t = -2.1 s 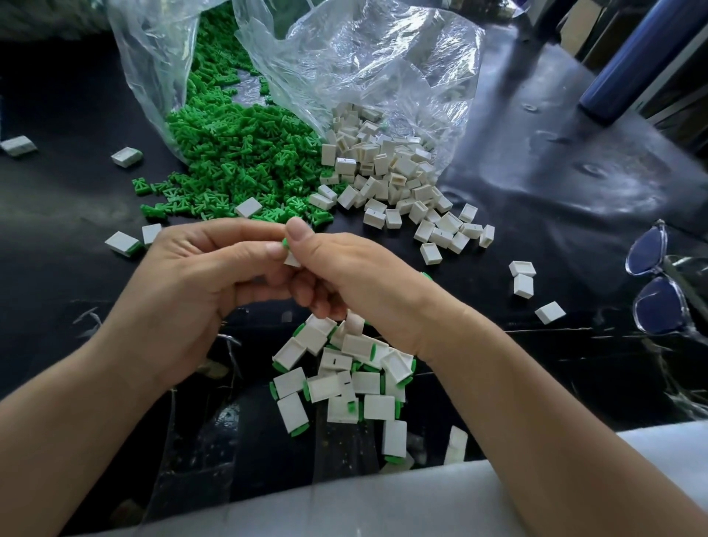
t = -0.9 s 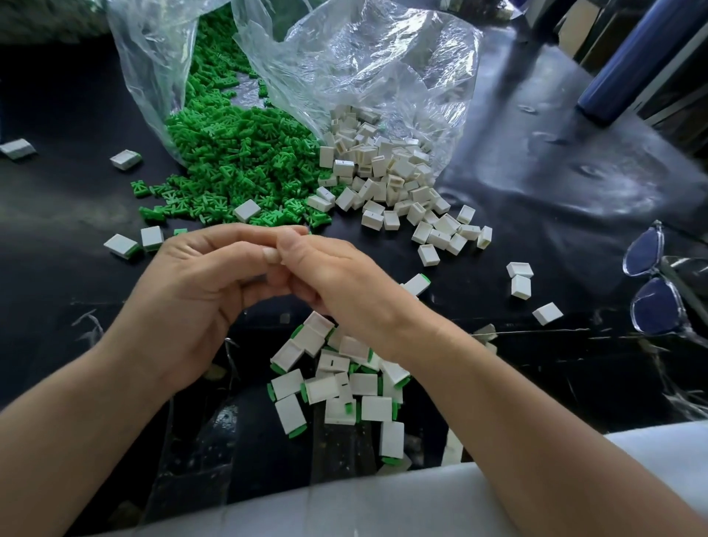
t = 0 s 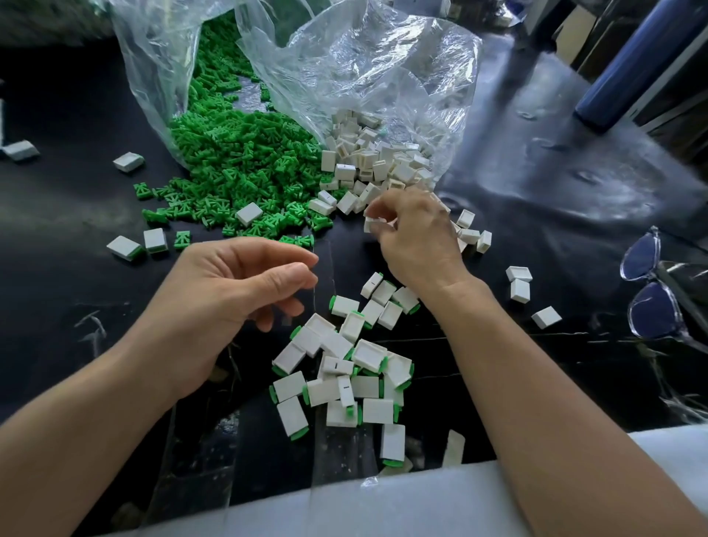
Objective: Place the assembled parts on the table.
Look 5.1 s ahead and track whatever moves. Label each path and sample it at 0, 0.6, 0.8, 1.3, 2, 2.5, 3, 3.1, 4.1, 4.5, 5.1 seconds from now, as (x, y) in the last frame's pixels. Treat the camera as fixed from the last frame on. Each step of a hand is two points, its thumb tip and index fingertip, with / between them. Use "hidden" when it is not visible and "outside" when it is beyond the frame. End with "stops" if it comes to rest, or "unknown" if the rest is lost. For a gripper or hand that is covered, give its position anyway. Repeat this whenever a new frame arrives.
white plastic housing: (374, 225) (293, 265) (298, 268) (290, 263) (289, 266) (288, 271) (293, 267) (290, 251) hidden hidden (293, 270)
green plastic insert: (305, 240) (305, 240) (305, 242) (320, 235) (299, 261) (294, 268) (297, 252) (297, 248) hidden hidden (289, 253)
left hand: (308, 274)/(324, 259) (289, 267)/(292, 257) (294, 275)/(293, 262) (294, 272)/(296, 259) (294, 274)/(296, 261) (298, 280)/(295, 272) (303, 281)/(299, 270) (307, 253)/(299, 252) (306, 266)/(320, 242) (300, 262)/(321, 250) (282, 263)/(312, 253)
right hand: (374, 218)/(364, 206) (310, 231)/(304, 221) (308, 251)/(296, 226) (316, 236)/(323, 230) (300, 259)/(289, 251) (293, 264)/(308, 279) (293, 262)/(307, 279) (295, 231)/(308, 269) (278, 226)/(289, 283) (279, 219)/(272, 280) (278, 232)/(286, 287)

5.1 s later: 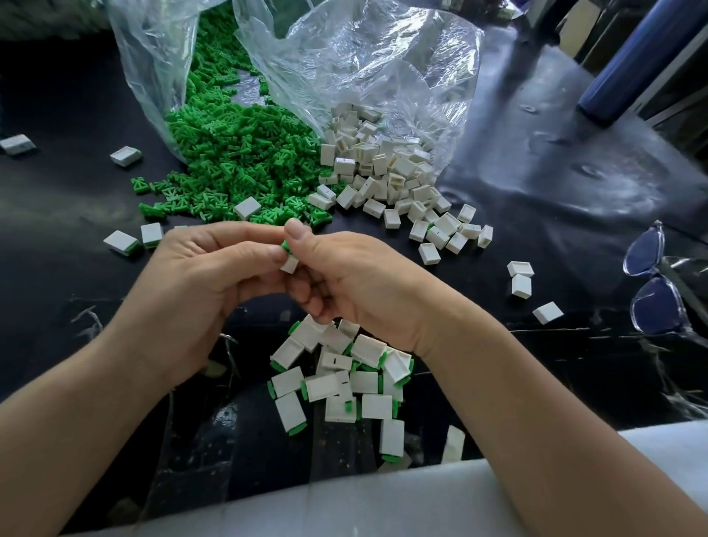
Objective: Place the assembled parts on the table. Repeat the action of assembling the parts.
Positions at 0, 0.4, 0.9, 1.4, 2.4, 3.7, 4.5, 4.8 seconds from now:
white plastic housing: (290, 264) (290, 263) (290, 262) (290, 262) (285, 409) stops
green plastic insert: (285, 246) (285, 246) (286, 245) (286, 245) (270, 422) stops
white plastic housing: (319, 200) (319, 200) (319, 200) (319, 200) hidden (296, 244) (296, 245) (283, 248)
green plastic insert: hidden hidden hidden hidden hidden (288, 226) (320, 208) (316, 221)
left hand: (280, 257)/(310, 247) (309, 274)/(314, 249) (291, 270)/(311, 243) (288, 262)/(315, 248) (327, 267)/(351, 276) (305, 271)/(299, 224) (299, 260)/(304, 241) (298, 271)/(300, 233)
right hand: (276, 225)/(284, 282) (271, 234)/(284, 275) (267, 237)/(278, 268) (282, 213)/(297, 287) (333, 226)/(308, 189) (291, 222)/(285, 216) (323, 203)/(316, 207) (321, 214)/(326, 206)

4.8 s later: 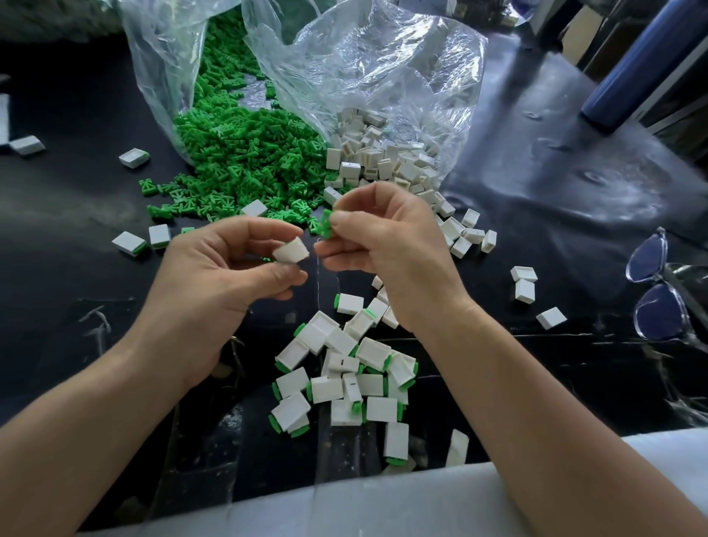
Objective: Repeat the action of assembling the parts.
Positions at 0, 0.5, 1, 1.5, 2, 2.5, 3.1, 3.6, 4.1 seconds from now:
white plastic housing: (291, 251) (295, 248) (298, 253) (298, 259) (302, 281) (296, 259) (307, 247) hidden hidden
green plastic insert: (323, 225) (317, 221) (307, 247) (306, 256) (308, 277) (300, 258) (309, 243) (302, 244) (297, 245)
left hand: (305, 274)/(307, 236) (298, 254)/(298, 243) (301, 255)/(301, 248) (300, 263)/(302, 256) (310, 292)/(311, 282) (295, 262)/(295, 254) (302, 255)/(309, 247) (315, 275)/(328, 247) (317, 258)/(322, 235)
right hand: (328, 217)/(333, 210) (318, 216)/(317, 214) (305, 246)/(297, 241) (303, 247)/(313, 270) (309, 271)/(315, 285) (302, 247)/(299, 265) (301, 204)/(271, 267) (282, 231)/(269, 273) (285, 209)/(249, 260)

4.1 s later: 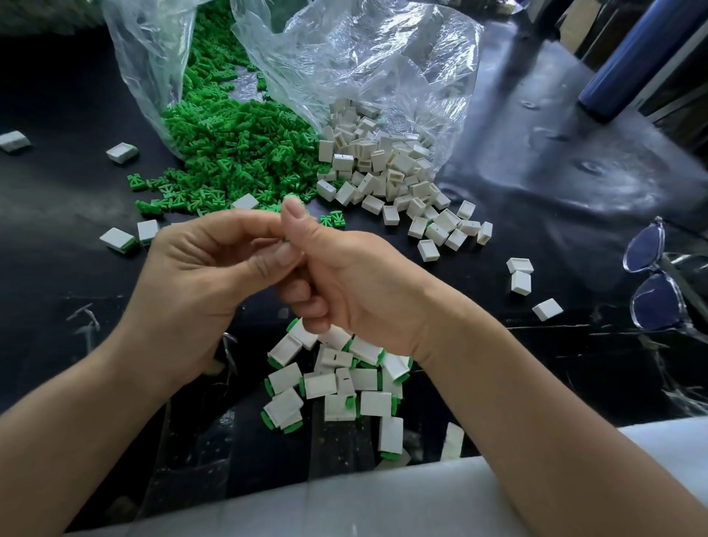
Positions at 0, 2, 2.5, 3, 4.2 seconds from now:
left hand: (306, 251)/(312, 228) (300, 251)/(318, 219) (301, 254)/(317, 226) (299, 253)/(317, 227) (279, 253)/(311, 239)
right hand: (273, 202)/(239, 255) (266, 231)/(288, 279) (262, 229)/(294, 281) (267, 215)/(227, 276) (268, 243)/(271, 283)

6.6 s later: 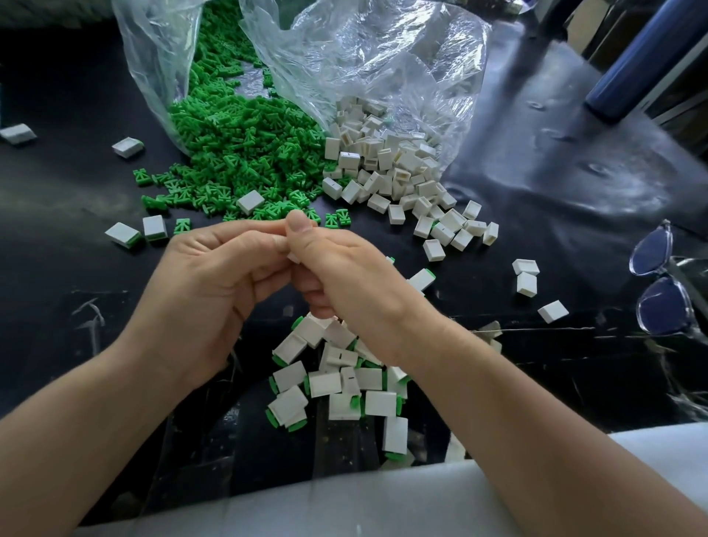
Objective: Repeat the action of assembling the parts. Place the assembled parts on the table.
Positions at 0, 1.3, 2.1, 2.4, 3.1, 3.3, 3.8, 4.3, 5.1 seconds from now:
white plastic housing: (292, 257) (321, 317) stops
white plastic housing: (378, 203) (348, 228) (292, 255) (295, 257) (294, 250) (295, 257) (292, 252) (298, 283) (296, 237)
green plastic insert: hidden (327, 239) (327, 239) (331, 246) (307, 243) (304, 252) (300, 250) (305, 280) (299, 229)
left hand: (286, 243)/(315, 234) (327, 266)/(345, 263) (297, 270)/(301, 235) (300, 275)/(302, 248) (302, 266)/(304, 248) (308, 268)/(307, 254) (303, 264)/(314, 264) (317, 290)/(319, 300) (304, 253)/(323, 234)
right hand: (280, 215)/(283, 292) (339, 232)/(330, 210) (324, 224)/(315, 212) (329, 242)/(326, 235) (307, 237)/(299, 236) (304, 246)/(296, 247) (304, 242)/(308, 258) (304, 269)/(312, 282) (298, 189)/(271, 284)

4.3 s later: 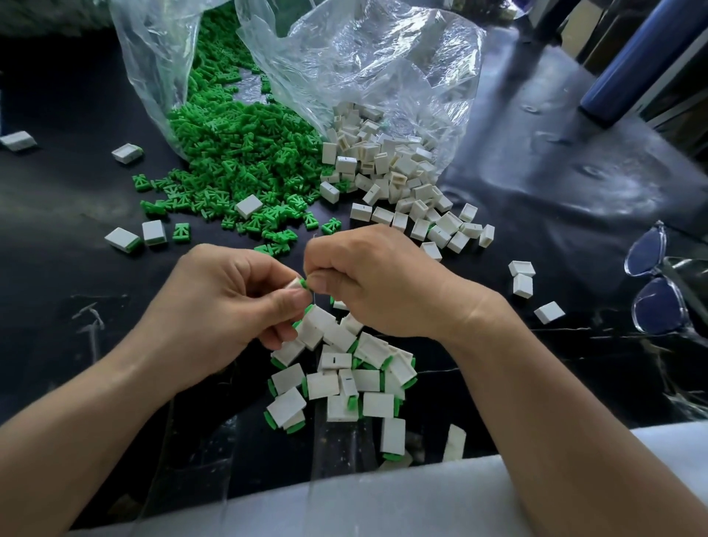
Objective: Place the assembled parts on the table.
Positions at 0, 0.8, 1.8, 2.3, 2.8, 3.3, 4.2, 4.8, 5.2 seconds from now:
white plastic housing: (295, 286) (294, 240) (294, 252) (294, 258) hidden hidden hidden (302, 256) (363, 377)
green plastic insert: (303, 282) (296, 232) (295, 239) (290, 241) hidden hidden hidden (304, 238) hidden
left hand: (315, 292)/(317, 302) (301, 256)/(320, 238) (307, 257)/(325, 239) (296, 254)/(325, 241) (309, 272)/(318, 237) (287, 260)/(318, 242) (286, 257)/(316, 247) (296, 254)/(316, 242) (345, 285)/(352, 280)
right hand: (302, 272)/(310, 285) (295, 194)/(269, 287) (283, 210)/(253, 265) (279, 208)/(288, 302) (275, 218)/(284, 285) (271, 220)/(268, 276) (276, 218)/(281, 281) (333, 177)/(327, 254) (367, 209)/(353, 180)

